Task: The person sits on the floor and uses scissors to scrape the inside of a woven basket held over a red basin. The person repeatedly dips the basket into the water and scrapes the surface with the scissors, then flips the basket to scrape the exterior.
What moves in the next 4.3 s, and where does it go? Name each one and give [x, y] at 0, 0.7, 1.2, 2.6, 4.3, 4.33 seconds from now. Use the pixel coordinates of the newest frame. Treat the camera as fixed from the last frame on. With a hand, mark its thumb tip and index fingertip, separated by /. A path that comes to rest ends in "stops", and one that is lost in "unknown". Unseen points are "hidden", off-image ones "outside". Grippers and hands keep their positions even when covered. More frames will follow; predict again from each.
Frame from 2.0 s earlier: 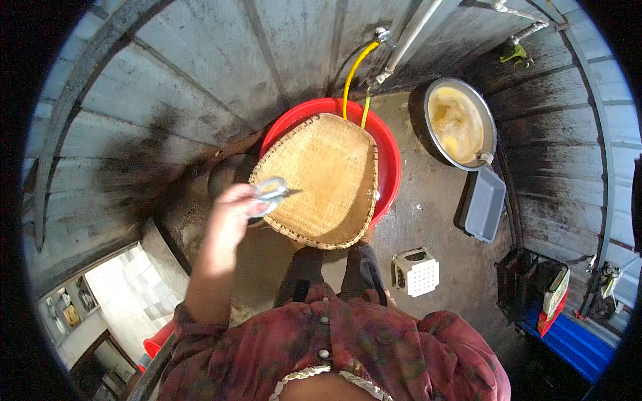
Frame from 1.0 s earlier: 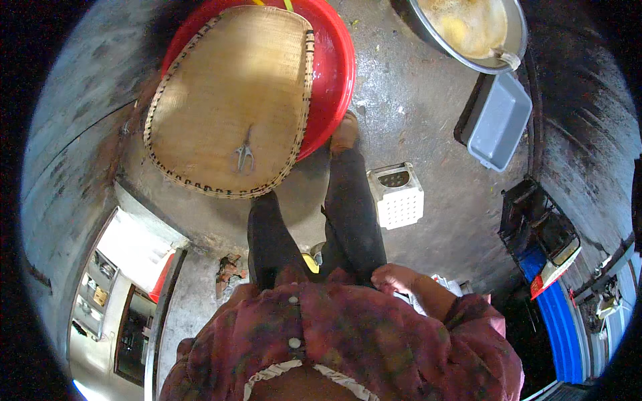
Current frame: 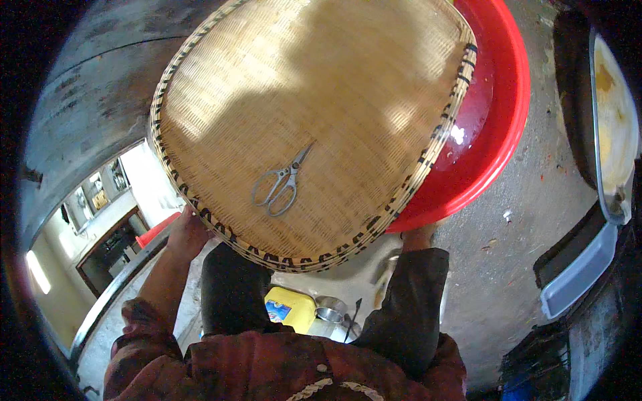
woven bamboo basket: [311, 115] [302, 112] [289, 107] [288, 203] [317, 159] [317, 159]
gray-handled scissors: [288, 176] [288, 176] [288, 160] [313, 225] [370, 232] [370, 230]
left hand: [190, 204]/[209, 197] [213, 187]/[207, 164] [219, 188]/[210, 166] [322, 245]/[291, 214] [264, 186]/[249, 165] [263, 187]/[249, 167]
right hand: [410, 240]/[424, 230] [523, 213]/[527, 210] [282, 180]/[269, 160] [347, 217]/[352, 228] [392, 240]/[391, 227] [390, 240]/[390, 225]

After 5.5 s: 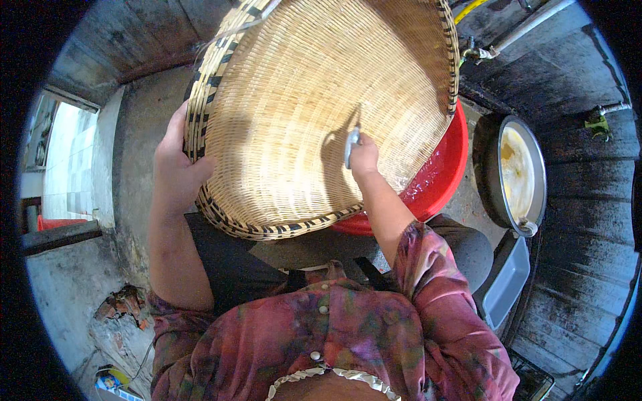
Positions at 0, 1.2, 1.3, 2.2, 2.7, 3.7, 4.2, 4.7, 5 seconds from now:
woven bamboo basket: [319, 100] [315, 101] [315, 102] [316, 105] [311, 105] [312, 111] stops
gray-handled scissors: [355, 133] [384, 149] [378, 147] [374, 155] [371, 158] [376, 178] [386, 177] [371, 179] [378, 185]
left hand: [205, 153]/[199, 100] [204, 151]/[200, 96] [203, 149]/[201, 95] [207, 145]/[205, 92] [208, 143]/[205, 91] stops
right hand: [348, 141]/[353, 134] [381, 153]/[377, 147] [379, 154]/[376, 147] [377, 160]/[374, 159] [374, 161]/[370, 160] [375, 179]/[370, 178] [382, 176]/[380, 181] [371, 181]/[367, 183] [375, 188]/[370, 192]

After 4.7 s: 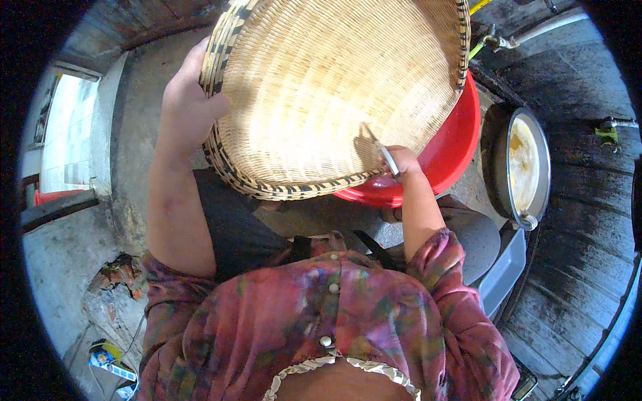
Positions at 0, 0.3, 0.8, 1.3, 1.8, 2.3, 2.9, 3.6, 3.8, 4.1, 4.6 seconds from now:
gray-handled scissors: [382, 149] [388, 156] [371, 155] [347, 134] [334, 126] [304, 114] [305, 117] [300, 121] [315, 125] [301, 120] [333, 122]
right hand: [382, 152]/[378, 153] [386, 159]/[380, 162] [373, 163]/[368, 160] [354, 146]/[348, 143] [342, 136]/[337, 130] [317, 126]/[310, 118] [315, 130]/[308, 123] [313, 133]/[308, 124] [318, 134]/[312, 127] [310, 132]/[305, 125] [336, 131]/[330, 124]

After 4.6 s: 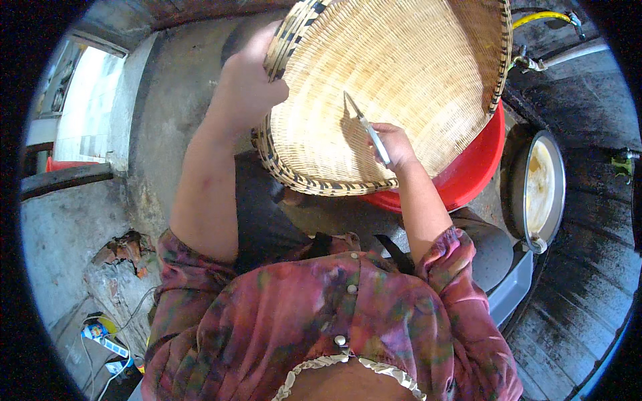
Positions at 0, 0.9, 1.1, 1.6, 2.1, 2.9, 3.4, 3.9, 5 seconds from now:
woven bamboo basket: [383, 74] [383, 74] [384, 75] [384, 74] [384, 74] [388, 76] [390, 76] [387, 78] [335, 93]
gray-handled scissors: [366, 123] [381, 118] [372, 95] [375, 94] [384, 99] [400, 90] [410, 92] [417, 116] [390, 152]
left hand: [281, 75]/[286, 24] [282, 82]/[284, 25] [282, 80]/[284, 24] [281, 80]/[287, 26] [282, 78]/[287, 25] [285, 78]/[285, 27] [283, 79]/[288, 26] [282, 74]/[289, 28] [233, 44]/[235, 2]
right hand: [369, 132]/[362, 125] [385, 125]/[380, 121] [380, 106]/[374, 103] [384, 107]/[379, 100] [388, 108]/[383, 105] [407, 102]/[402, 96] [413, 102]/[408, 100] [418, 122]/[413, 123] [384, 160]/[391, 152]

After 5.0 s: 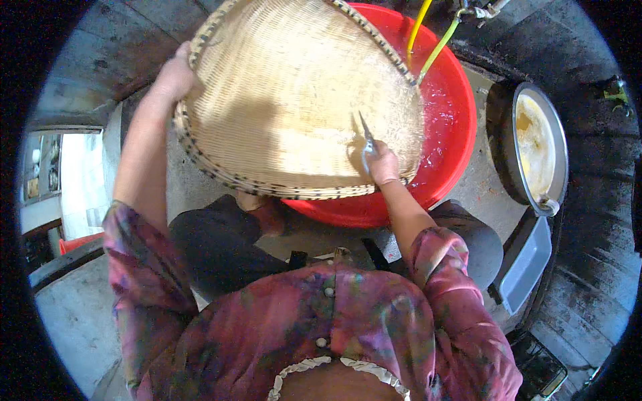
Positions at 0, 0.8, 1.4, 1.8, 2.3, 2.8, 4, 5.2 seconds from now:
woven bamboo basket: [296, 100] [310, 94] [312, 90] [306, 87] [266, 69] [229, 79] [331, 87] [290, 116]
gray-handled scissors: [369, 143] [364, 151] [336, 168] [357, 142] [393, 130] [373, 150] [384, 158] [318, 179]
left hand: [191, 82]/[184, 46] [209, 83]/[195, 61] [219, 98]/[199, 84] [215, 94]/[197, 62] [152, 145]/[116, 90] [126, 155]/[106, 120] [243, 129]/[235, 102] [250, 204]/[261, 174]
right hand: [365, 153]/[370, 143] [365, 157]/[370, 152] [336, 173]/[341, 164] [359, 150]/[363, 142] [387, 139]/[389, 138] [369, 155]/[369, 151] [387, 173]/[393, 159] [314, 186]/[328, 175]

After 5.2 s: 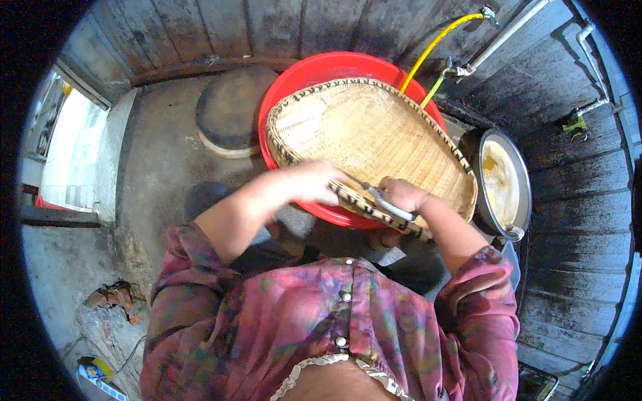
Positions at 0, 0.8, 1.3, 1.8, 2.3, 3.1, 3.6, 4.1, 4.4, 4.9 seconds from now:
woven bamboo basket: [369, 148] [331, 143] [295, 133] [267, 96] [243, 71] [228, 45] [226, 53] [256, 93] [289, 93] [274, 98]
gray-handled scissors: [377, 194] [403, 179] [340, 202] [330, 164] [315, 174] [305, 181] [275, 159] [270, 153] [266, 153] [251, 138]
left hand: [333, 203]/[338, 184] [271, 169]/[273, 159] [260, 205]/[263, 209] [225, 160]/[230, 162] [174, 64]/[174, 64] [134, 72]/[146, 37] [120, 72]/[130, 47] [172, 87]/[175, 89] [218, 114]/[217, 120] [210, 106]/[215, 105]
right hand: [377, 198]/[381, 193] [406, 193]/[417, 185] [333, 207]/[337, 204] [324, 172]/[332, 166] [314, 183]/[325, 176] [305, 191]/[317, 180] [283, 176]/[288, 157] [276, 164]/[283, 149] [267, 166]/[275, 150] [254, 154]/[260, 137]

